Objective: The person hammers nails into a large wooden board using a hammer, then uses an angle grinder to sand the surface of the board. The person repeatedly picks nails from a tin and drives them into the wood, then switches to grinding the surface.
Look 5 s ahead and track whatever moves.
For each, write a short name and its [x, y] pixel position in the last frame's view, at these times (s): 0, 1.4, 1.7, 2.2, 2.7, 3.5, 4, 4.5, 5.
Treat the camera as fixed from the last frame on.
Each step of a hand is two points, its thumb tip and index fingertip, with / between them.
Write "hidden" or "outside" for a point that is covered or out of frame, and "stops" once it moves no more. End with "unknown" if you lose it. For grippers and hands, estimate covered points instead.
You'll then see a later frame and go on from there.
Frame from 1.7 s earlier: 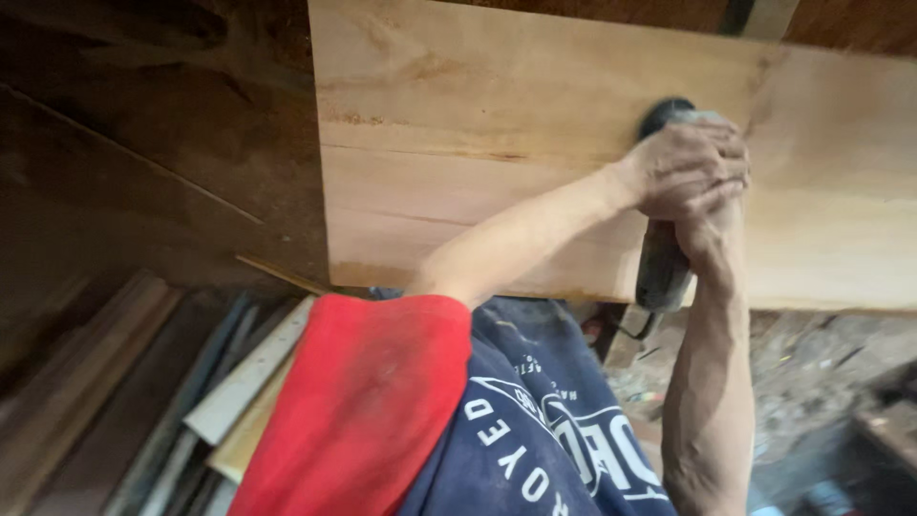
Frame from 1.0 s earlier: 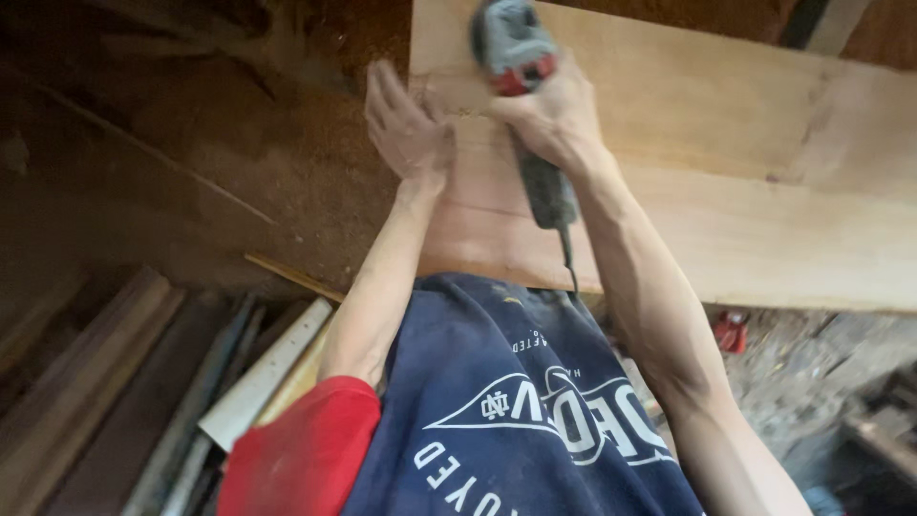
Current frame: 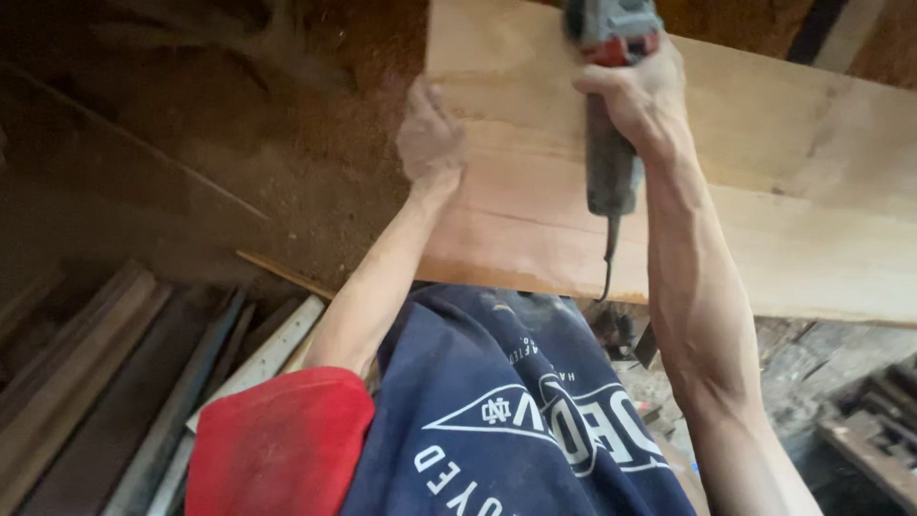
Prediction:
grey and red corded angle grinder: [616, 83] [511, 180] [534, 174] [537, 187] [487, 163] [636, 133] [615, 126] [638, 217] [648, 211]
left hand: [433, 91]/[419, 80] [401, 149]/[388, 129] [436, 132]/[402, 111] [423, 131]/[400, 111] [397, 146]/[383, 128] [511, 142]/[498, 96] [508, 145]/[492, 94] [519, 139]/[508, 98] [703, 188]/[697, 187]
right hand: [582, 76]/[607, 46] [497, 178]/[509, 142] [516, 171]/[533, 126] [524, 177]/[546, 141] [457, 172]/[481, 117] [600, 131]/[625, 98] [590, 124]/[630, 103] [617, 208]/[654, 189] [612, 204]/[631, 204]

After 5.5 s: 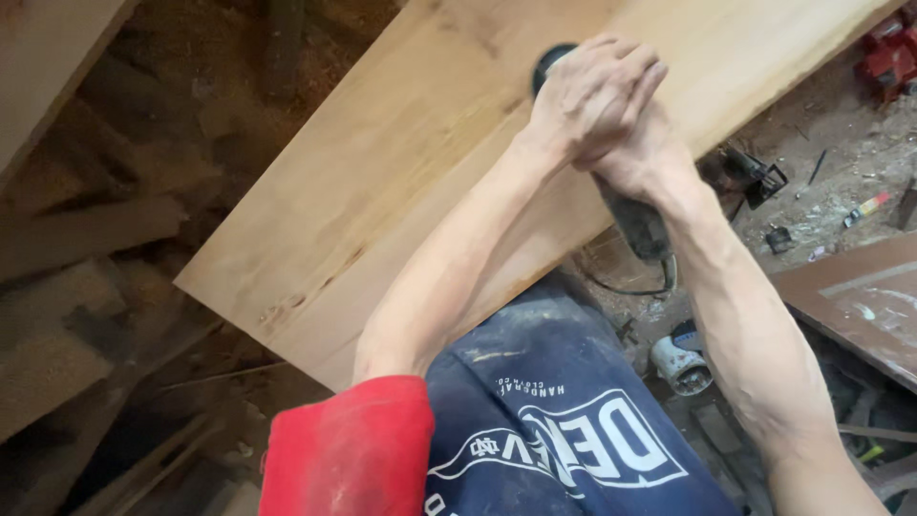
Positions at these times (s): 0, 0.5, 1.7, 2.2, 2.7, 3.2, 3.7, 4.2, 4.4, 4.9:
grey and red corded angle grinder: [610, 140] [551, 185] [626, 304] [466, 386] [455, 385] [412, 410] [443, 411] [554, 343] [594, 320] [599, 292]
left hand: [658, 75]/[648, 68] [577, 132]/[578, 125] [664, 283]/[656, 274] [457, 376]/[454, 363] [449, 392]/[442, 374] [397, 409]/[391, 398] [424, 404]/[421, 395] [564, 331]/[560, 325] [621, 299]/[614, 293] [634, 259]/[628, 251]
right hand: [574, 160]/[594, 111] [522, 199]/[549, 152] [608, 307]/[624, 278] [472, 394]/[478, 358] [471, 391]/[477, 361] [429, 411]/[426, 380] [448, 413]/[453, 371] [553, 342]/[560, 319] [587, 321]/[598, 294] [586, 301]/[598, 260]

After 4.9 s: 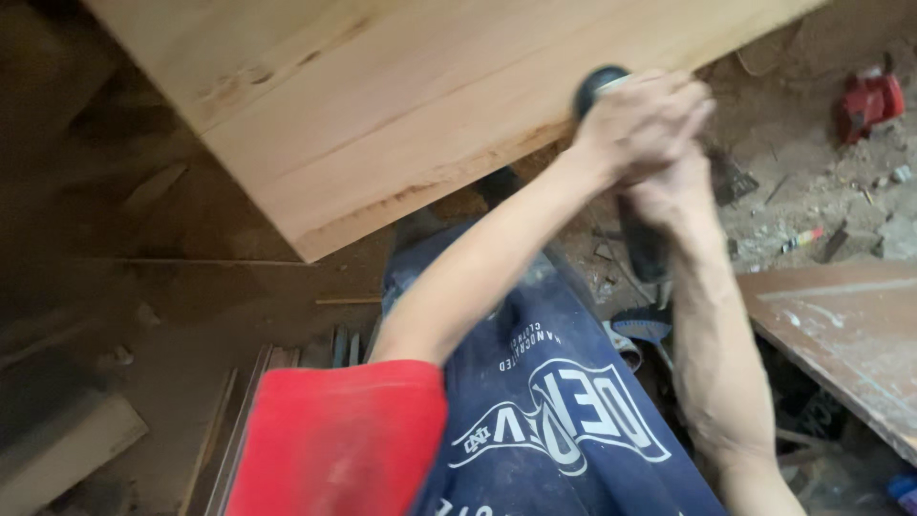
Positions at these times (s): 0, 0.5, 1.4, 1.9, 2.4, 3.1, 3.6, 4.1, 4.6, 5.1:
grey and red corded angle grinder: [639, 161] [360, 219] [752, 31] [492, 47] [311, 122] outside [470, 61] outside outside [494, 43]
left hand: [704, 109]/[696, 103] [334, 173]/[345, 168] outside outside [245, 45]/[261, 37] outside outside [417, 53]/[398, 6] [419, 48]/outside [412, 56]/[377, 3]
right hand: [619, 171]/[643, 129] [339, 236]/[366, 171] [718, 35]/outside [467, 63]/[474, 26] [292, 151]/[317, 73] outside [459, 86]/[477, 14] outside outside [461, 45]/outside

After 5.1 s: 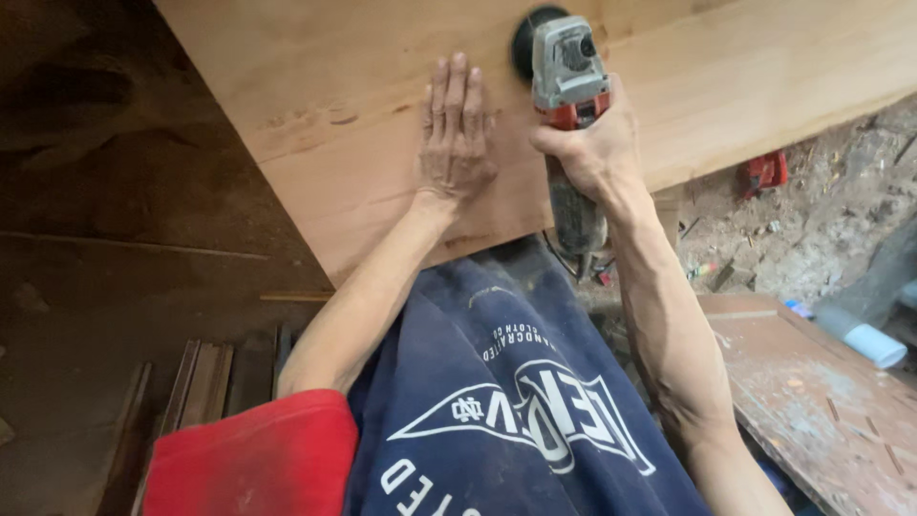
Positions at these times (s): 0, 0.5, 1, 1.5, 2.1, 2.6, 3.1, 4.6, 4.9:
grey and red corded angle grinder: [573, 135] [447, 99] [547, 79] [423, 106] [320, 44] outside [273, 50] [802, 46] [670, 72]
left hand: [484, 121]/[469, 73] [393, 155]/[334, 123] [396, 153]/[352, 112] [361, 169]/[343, 169] [390, 140]/[340, 106] [407, 119]/[341, 79] [341, 147]/[328, 149] [606, 73]/[601, 12] [596, 75]/[598, 20]
right hand: [544, 130]/[580, 86] [409, 117]/[444, 51] [508, 91]/[533, 38] [392, 127]/[415, 62] [284, 69]/outside outside [240, 71]/outside [780, 43]/[802, 5] [649, 87]/[670, 52]

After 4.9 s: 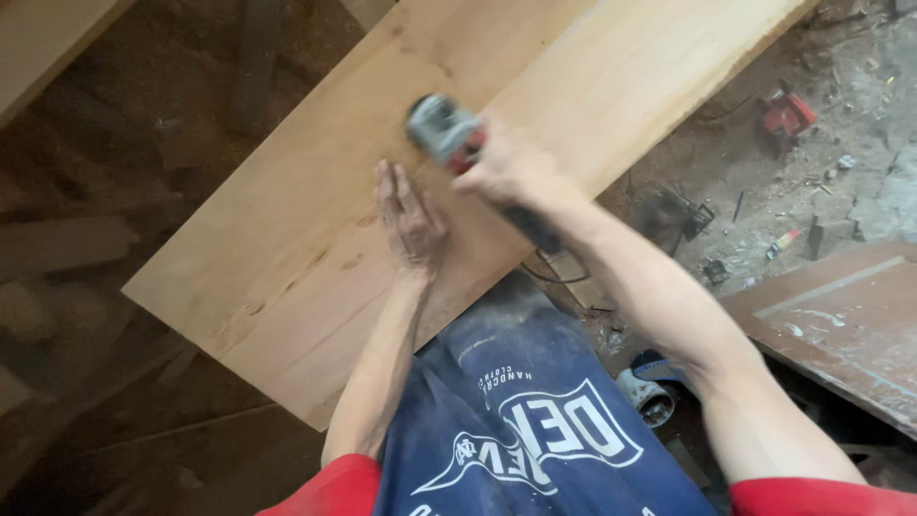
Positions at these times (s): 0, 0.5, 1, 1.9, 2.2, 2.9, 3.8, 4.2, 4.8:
grey and red corded angle grinder: [480, 163] [521, 146] [519, 137] [464, 30] [451, 33] [496, 180] outside [537, 123] outside
left hand: [425, 192]/[396, 163] [438, 191]/[412, 158] [442, 185]/[433, 150] [455, 187]/[442, 155] [450, 180]/[431, 150] [433, 190]/[405, 153] [754, 205]/[730, 185] [673, 261]/[662, 272] [562, 92]/[515, 63]
right hand: [464, 185]/[476, 148] [503, 155]/[510, 126] [490, 145]/[505, 107] [439, 57]/[454, 33] [411, 55]/[412, 20] [474, 191]/[485, 169] [669, 10]/outside [523, 145]/[517, 121] outside

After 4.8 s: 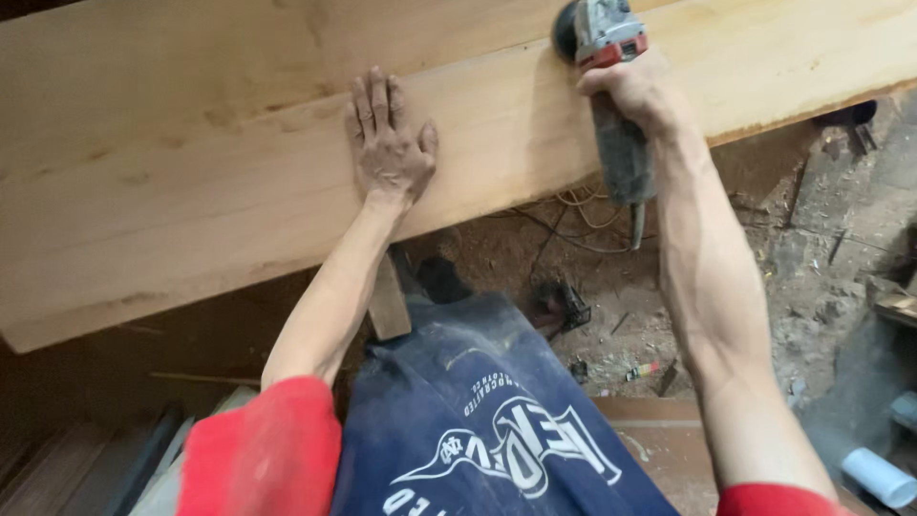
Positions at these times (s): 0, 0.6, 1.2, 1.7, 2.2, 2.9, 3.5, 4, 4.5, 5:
grey and red corded angle grinder: [613, 83] [593, 69] [507, 99] [475, 82] [451, 89] [407, 95] [636, 56] [613, 47] [615, 59] [627, 36]
left hand: [427, 129]/[386, 76] [435, 129]/[392, 76] [428, 127]/[378, 83] [414, 121]/[374, 79] [371, 129]/[331, 108] [367, 145]/[348, 145] [498, 99]/[471, 54] [499, 98]/[482, 56] [495, 104]/[486, 62] [498, 96]/[488, 50]
right hand: [579, 90]/[597, 55] [552, 78]/[574, 43] [482, 103]/[504, 64] [444, 93]/[464, 57] [426, 115]/[438, 86] [378, 116]/[392, 80] [600, 76]/[607, 41] [578, 74]/[594, 29] [572, 78]/[584, 40] [578, 56]/[601, 26]

